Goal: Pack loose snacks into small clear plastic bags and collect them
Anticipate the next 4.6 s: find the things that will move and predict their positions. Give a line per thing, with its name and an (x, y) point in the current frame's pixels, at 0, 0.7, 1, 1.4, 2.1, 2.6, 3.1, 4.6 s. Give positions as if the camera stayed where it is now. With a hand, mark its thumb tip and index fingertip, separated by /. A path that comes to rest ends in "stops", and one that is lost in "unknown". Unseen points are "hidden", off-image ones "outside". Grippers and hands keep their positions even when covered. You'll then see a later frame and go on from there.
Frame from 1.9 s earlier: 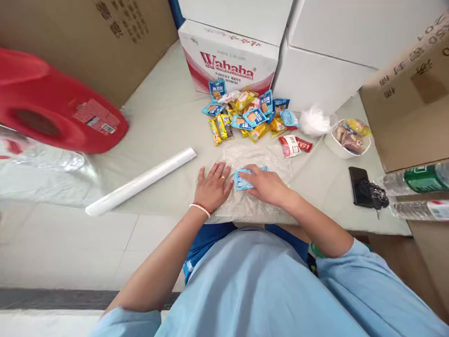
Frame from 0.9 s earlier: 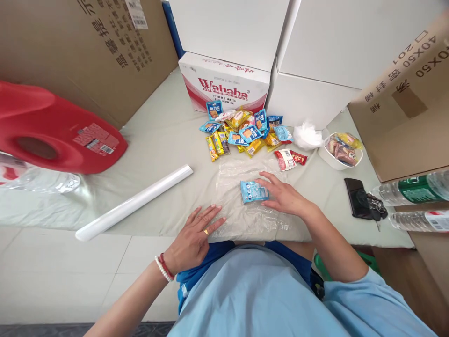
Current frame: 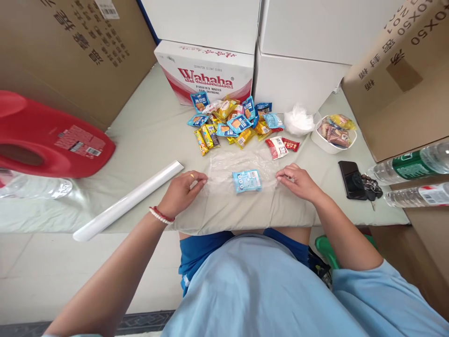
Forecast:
light blue snack packet: (246, 182) (246, 182) (249, 180) (249, 181) (242, 181) (238, 180) (245, 178) (258, 181)
clear plastic wrap sheet: (244, 175) (239, 171) (245, 171) (249, 177) (244, 177) (238, 179) (247, 179) (258, 181)
left hand: (205, 180)/(206, 182) (235, 195)/(244, 187) (243, 183)/(250, 177) (242, 183)/(248, 180) (228, 175)/(218, 166) (220, 161)/(214, 160) (240, 183)/(246, 181) (259, 198)/(266, 186)
right hand: (278, 178)/(275, 180) (252, 155)/(247, 147) (246, 159)/(244, 156) (246, 167)/(244, 169) (250, 185)/(238, 184) (243, 195)/(233, 189) (246, 194)/(238, 194) (262, 179)/(256, 181)

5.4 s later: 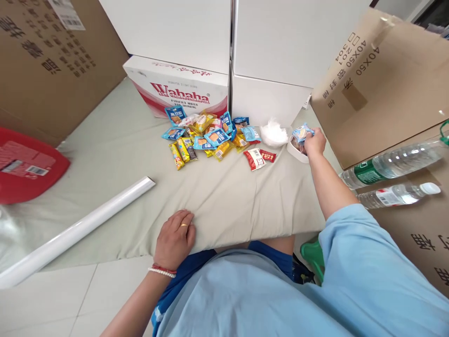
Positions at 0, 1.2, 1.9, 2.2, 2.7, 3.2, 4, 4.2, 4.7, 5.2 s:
light blue snack packet: (302, 134) (306, 135) (306, 109) hidden hidden hidden hidden hidden hidden hidden
white bowl of wrapped snacks: (301, 147) (309, 144) (311, 114) stops
clear plastic wrap sheet: hidden hidden hidden hidden hidden (291, 124) (228, 206) (234, 212) (236, 201) (232, 214)
left hand: (191, 224)/(197, 214) (190, 222)/(195, 214) (191, 220)/(195, 204) (189, 220)/(195, 204) (188, 224)/(194, 213) (189, 225)/(195, 216) (219, 213)/(215, 215) (220, 215)/(213, 218) (223, 203)/(227, 215) (236, 218)/(232, 220)
right hand: (307, 135)/(307, 134) (304, 154)/(303, 138) (303, 123)/(301, 110) (300, 112)/(294, 110) (293, 120)/(292, 121) (295, 122)/(296, 123) (244, 206)/(251, 204) (247, 204)/(249, 200) (249, 208)/(244, 209) (237, 215)/(238, 212)

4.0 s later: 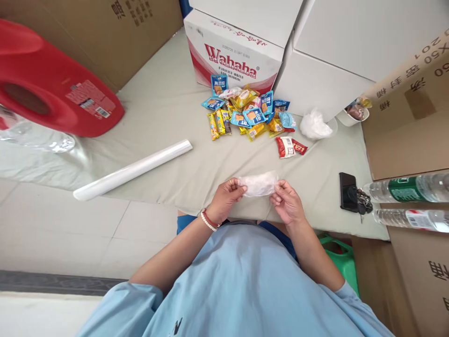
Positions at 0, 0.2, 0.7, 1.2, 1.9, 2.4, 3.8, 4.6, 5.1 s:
clear plastic wrap sheet: (258, 184) (262, 191) (265, 182) (259, 193) (249, 194) (250, 200) (261, 191) (241, 180) (243, 180)
left hand: (251, 188)/(244, 189) (251, 190)/(242, 191) (256, 181)/(254, 192) (263, 197)/(258, 198) (240, 187)/(234, 196) (244, 189)/(241, 195) (261, 225)/(247, 192) (233, 180)/(228, 185) (222, 180)/(217, 183)
right hand: (275, 188)/(279, 188) (278, 187)/(277, 184) (277, 191)/(272, 191) (264, 195)/(264, 192) (272, 190)/(266, 197) (260, 190)/(259, 191) (277, 183)/(278, 186) (254, 209)/(262, 183) (273, 187)/(273, 189)

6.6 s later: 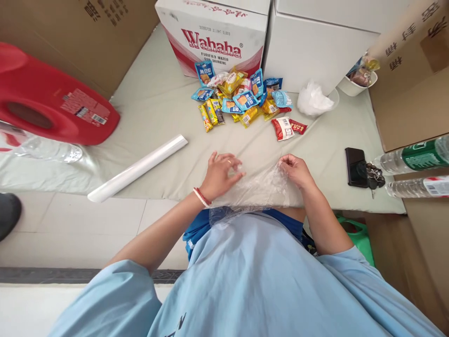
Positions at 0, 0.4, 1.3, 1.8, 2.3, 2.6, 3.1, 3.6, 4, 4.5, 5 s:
clear plastic wrap sheet: (254, 187) (247, 174) (236, 167) (236, 168) (232, 169) stops
light blue snack packet: (281, 98) (281, 98) (281, 98) (281, 98) (282, 98) (246, 157) (240, 173) (240, 173) (240, 173) (236, 177) (232, 168)
blue snack packet with orange picture: (231, 107) (231, 107) (231, 107) (231, 107) (231, 107) (231, 107) (229, 106) (230, 104) (241, 141) (239, 173) (235, 166)
left hand: (243, 172)/(240, 165) (227, 142)/(216, 131) (227, 159)/(229, 146) (218, 170)/(221, 154) stops
right hand: (278, 162)/(280, 164) (279, 165)/(283, 166) (266, 201)/(260, 182) (273, 150)/(270, 148) (282, 101)/(291, 92) (248, 163)/(243, 148) (234, 118)/(231, 111) (228, 107)/(228, 103) (234, 131)/(236, 134) (236, 182)/(233, 163) (237, 174)/(232, 155)

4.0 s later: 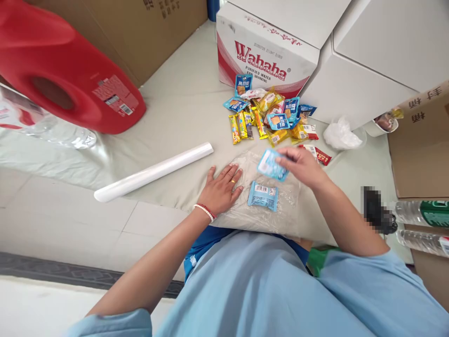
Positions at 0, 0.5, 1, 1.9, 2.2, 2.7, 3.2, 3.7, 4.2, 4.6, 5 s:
clear plastic wrap sheet: (259, 194) (259, 194) (259, 194) (257, 191) (262, 187) (262, 181) (265, 178) (272, 184) (262, 189) stops
light blue snack packet: (263, 196) (258, 198) (254, 188) (259, 191) (259, 191) (259, 191) (257, 187) (266, 190) (262, 190) (257, 188) (256, 188)
blue snack packet with orange picture: (274, 165) (261, 195) (258, 186) (261, 188) (261, 188) (261, 188) (259, 185) (267, 188) (262, 189) (258, 186) (257, 186)
left hand: (241, 187)/(244, 170) (242, 187)/(244, 171) (242, 187)/(244, 171) (229, 229)/(238, 206) (224, 206)/(228, 205) (233, 175)/(231, 179) (241, 186)/(248, 179) (257, 189)/(263, 184) (253, 186)/(258, 183) (239, 176)/(239, 172) (250, 176)/(246, 160)
right hand: (274, 156)/(270, 157) (258, 205)/(257, 184) (259, 195)/(257, 175) (278, 238)/(275, 220) (289, 222)/(282, 220) (293, 188)/(288, 183) (263, 193)/(257, 185) (264, 167)/(265, 157) (267, 188)/(258, 181) (269, 197)/(254, 192) (266, 197)/(252, 193)

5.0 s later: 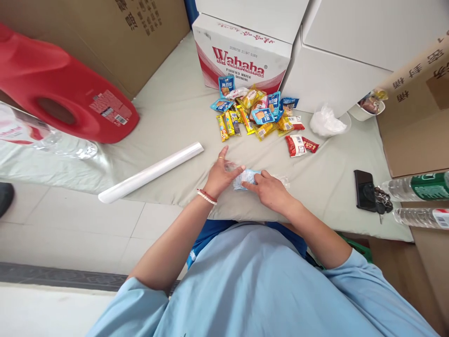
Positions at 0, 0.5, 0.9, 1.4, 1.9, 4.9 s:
clear plastic wrap sheet: (252, 179) (252, 179) (262, 179) (263, 179) (246, 176) hidden
left hand: (238, 169)/(234, 154) (231, 174)/(223, 170) (249, 177)/(249, 181) (250, 192)/(255, 178) (251, 193)/(255, 181) unknown
right hand: (256, 188)/(243, 185) (256, 185)/(243, 187) (253, 186)/(245, 189) (276, 179)/(278, 171) (254, 171)/(253, 174) unknown

